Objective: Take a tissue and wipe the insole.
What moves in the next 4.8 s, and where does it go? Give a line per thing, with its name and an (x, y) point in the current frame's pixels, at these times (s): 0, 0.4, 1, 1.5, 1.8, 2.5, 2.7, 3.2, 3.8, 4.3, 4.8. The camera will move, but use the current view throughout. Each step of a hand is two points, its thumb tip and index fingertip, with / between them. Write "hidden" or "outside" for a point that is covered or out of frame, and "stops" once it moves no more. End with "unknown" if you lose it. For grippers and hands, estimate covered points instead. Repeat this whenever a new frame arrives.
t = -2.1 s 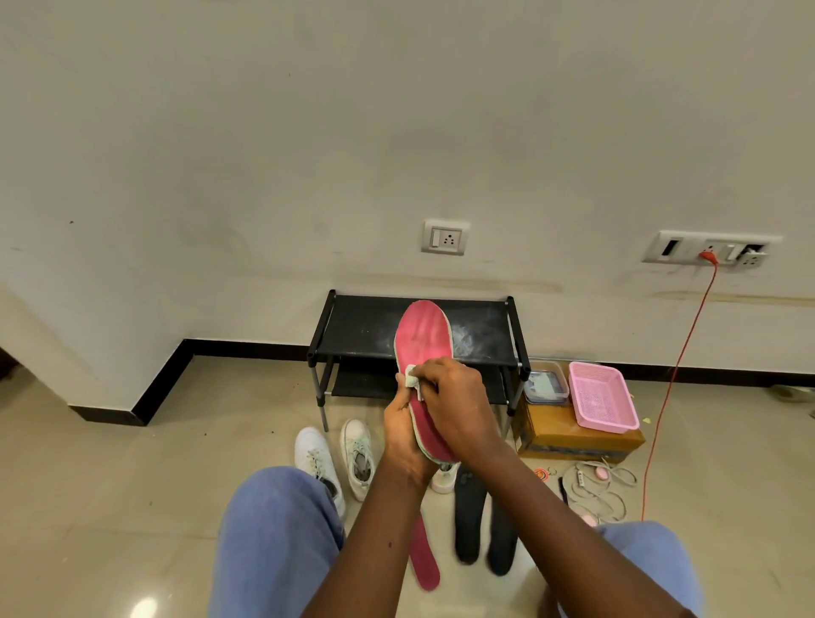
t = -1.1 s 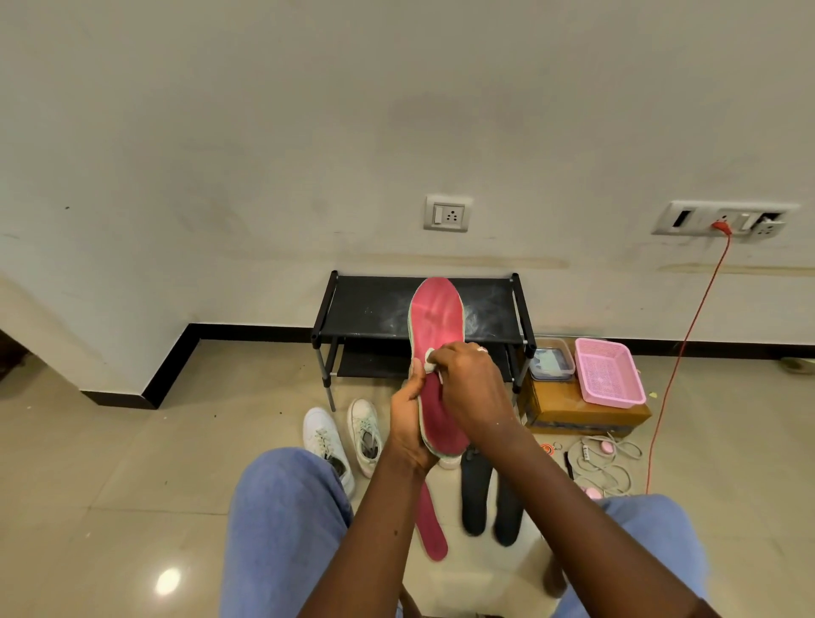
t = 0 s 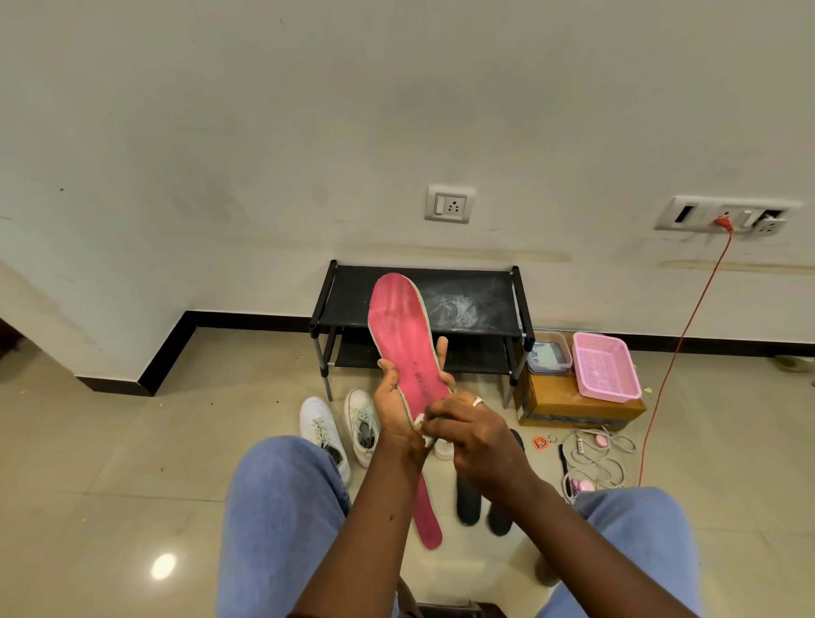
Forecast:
pink insole: (410, 354) (415, 351) (413, 351) (415, 385) (427, 392) (441, 401) (437, 401) (444, 399) (439, 403) (439, 403) (435, 389)
crumpled white tissue: (423, 427) (437, 371) (453, 384) (442, 424) (426, 394) (424, 377) (424, 416) (432, 346) (429, 413) (425, 341) (430, 403)
left hand: (389, 355)/(436, 345) (393, 353)/(450, 345) (388, 352)/(434, 343) (392, 336)/(432, 334) (409, 344)/(448, 348) (422, 330)/(459, 356) (402, 343)/(455, 358) (420, 338)/(465, 344) (401, 332)/(459, 352) (413, 335)/(456, 337) (407, 333)/(449, 345)
right hand: (437, 431)/(424, 433) (447, 372)/(432, 369) (473, 389)/(439, 377) (455, 429)/(425, 414) (423, 389)/(416, 376) (438, 366)/(413, 361) (427, 400)/(409, 397) (439, 334)/(428, 334) (430, 394)/(415, 389) (432, 329)/(421, 331) (430, 385)/(422, 375)

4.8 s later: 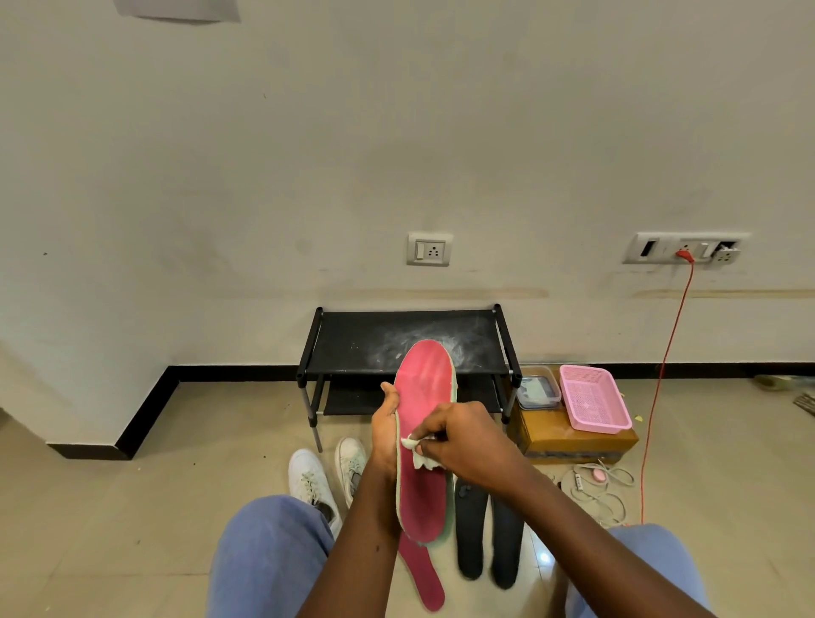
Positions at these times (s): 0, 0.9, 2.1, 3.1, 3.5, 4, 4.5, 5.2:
pink insole: (424, 437) (419, 419) (417, 414) (437, 434) (443, 443) (447, 438) (449, 455) (451, 459)
crumpled white tissue: (419, 452) (421, 434) (429, 406) (423, 406) (428, 380) (431, 407) (437, 386) (447, 365)
left hand: (394, 381)/(435, 391) (390, 368)/(431, 379) (402, 363)/(439, 369) (411, 371)/(455, 383) (419, 378)/(459, 385) (422, 365)/(468, 382) (416, 371)/(472, 386) (433, 386)/(465, 393)
right hand: (418, 434)/(410, 424) (425, 420)/(417, 412) (435, 396)/(430, 399) (427, 394)/(415, 393) (434, 369)/(421, 368) (432, 387)/(422, 384) (446, 371)/(428, 368) (455, 356)/(443, 356)

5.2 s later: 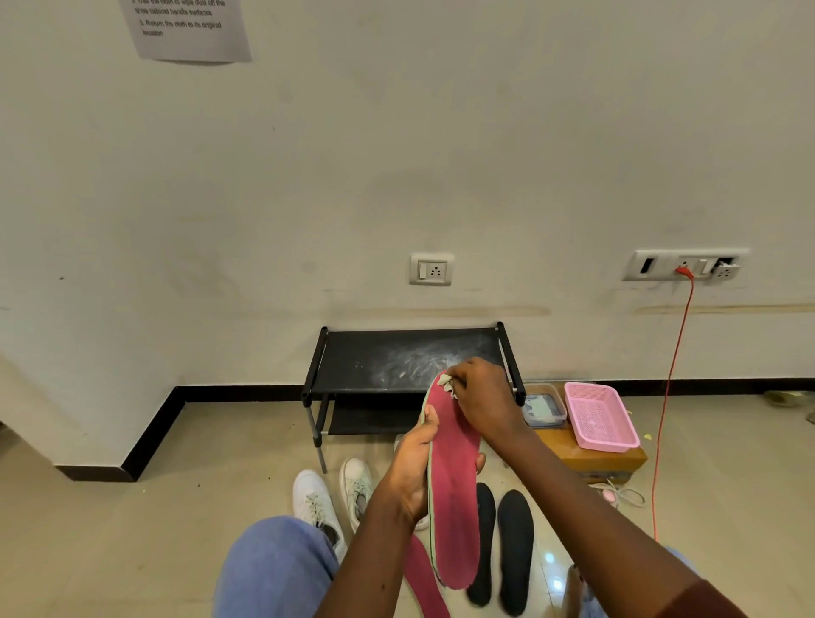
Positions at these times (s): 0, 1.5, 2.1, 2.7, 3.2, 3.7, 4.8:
pink insole: (453, 477) (449, 471) (445, 463) (439, 459) (445, 478) (438, 491) (453, 504)
crumpled white tissue: (448, 384) (451, 384) (446, 435) (430, 410) (428, 431) (427, 437) (444, 405)
left hand: (435, 404)/(466, 411) (423, 406)/(463, 420) (416, 411)/(459, 418) (409, 398)/(450, 407) (418, 403)/(465, 413) (398, 403)/(465, 425) (435, 407)/(471, 415)
right hand: (456, 374)/(445, 374) (463, 378)/(456, 384) (453, 427)/(457, 431) (437, 399)/(427, 397) (432, 415)/(419, 416) (433, 428)/(415, 426) (452, 397)/(442, 399)

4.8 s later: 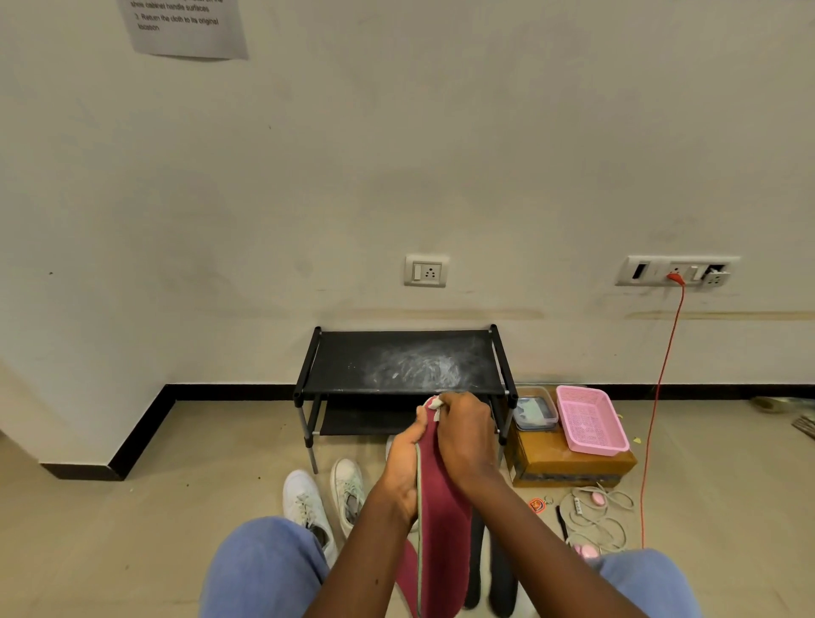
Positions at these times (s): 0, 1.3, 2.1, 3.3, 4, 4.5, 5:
pink insole: (442, 506) (432, 473) (423, 459) (408, 426) (423, 411) (419, 399) (410, 396)
crumpled white tissue: (436, 406) (435, 404) (431, 414) (413, 432) (421, 417) (424, 422) (420, 459)
left hand: (426, 409)/(461, 417) (402, 398)/(452, 412) (388, 380)/(438, 397) (362, 364)/(408, 342) (397, 382)/(452, 396) (388, 375)/(448, 381) (389, 375)/(432, 371)
right hand: (444, 399)/(433, 401) (444, 400)/(434, 398) (437, 412)/(425, 411) (423, 436)/(411, 418) (425, 418)/(416, 408) (416, 461)/(418, 439) (423, 445)/(411, 435)

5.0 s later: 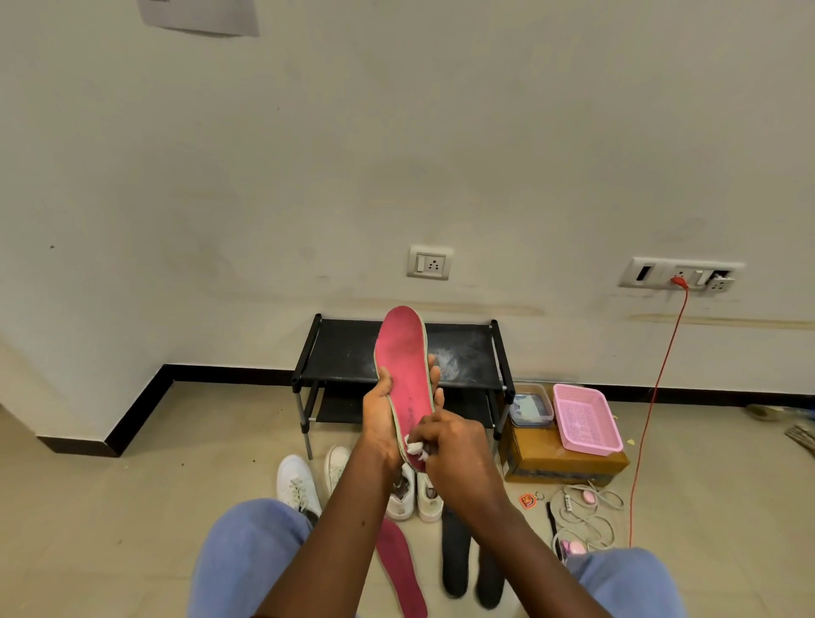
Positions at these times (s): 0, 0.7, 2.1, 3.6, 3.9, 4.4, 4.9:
pink insole: (409, 386) (407, 384) (411, 386) (416, 389) (433, 404) (409, 393) (431, 414)
crumpled white tissue: (416, 449) (420, 441) (408, 436) (422, 455) (427, 366) (397, 459) (413, 368)
left hand: (389, 364)/(433, 362) (387, 361)/(437, 367) (387, 358)/(440, 369) (402, 366)/(442, 368) (406, 375)/(451, 375) (383, 371)/(437, 382) (418, 383)/(448, 390)
right hand: (421, 434)/(409, 424) (421, 445)/(407, 441) (414, 431)/(405, 416) (425, 436)/(416, 424) (429, 364)/(425, 364) (399, 447)/(391, 436) (424, 370)/(417, 379)

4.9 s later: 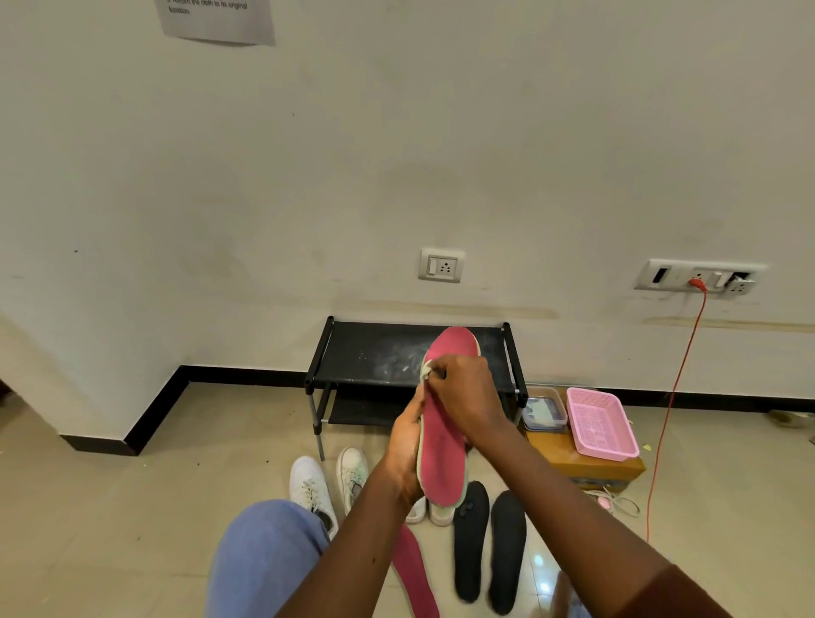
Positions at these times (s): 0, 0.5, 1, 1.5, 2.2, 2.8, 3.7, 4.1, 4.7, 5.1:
pink insole: (444, 417) (455, 424) (450, 421) (445, 413) (456, 436) (435, 417) (439, 447) (458, 468) (429, 443) (413, 426)
crumpled white tissue: (427, 371) (440, 363) (438, 431) (440, 395) (459, 366) (440, 463) (428, 487) (461, 370) (416, 390) (399, 424)
left hand: (431, 386)/(461, 394) (430, 387)/(471, 395) (435, 392)/(468, 401) (421, 385)/(460, 394) (434, 411)/(459, 411) (414, 397)/(446, 398) (404, 404)/(464, 421) (436, 414)/(487, 441) (407, 396)/(450, 406) (388, 387)/(432, 400)
right hand: (437, 373)/(431, 382) (451, 365)/(439, 372) (447, 418)/(434, 420) (449, 391)/(443, 395) (470, 364)/(462, 361) (453, 450)/(441, 450) (440, 464)/(415, 460) (474, 374)/(458, 385) (428, 379)/(411, 379) (408, 420)/(395, 423)

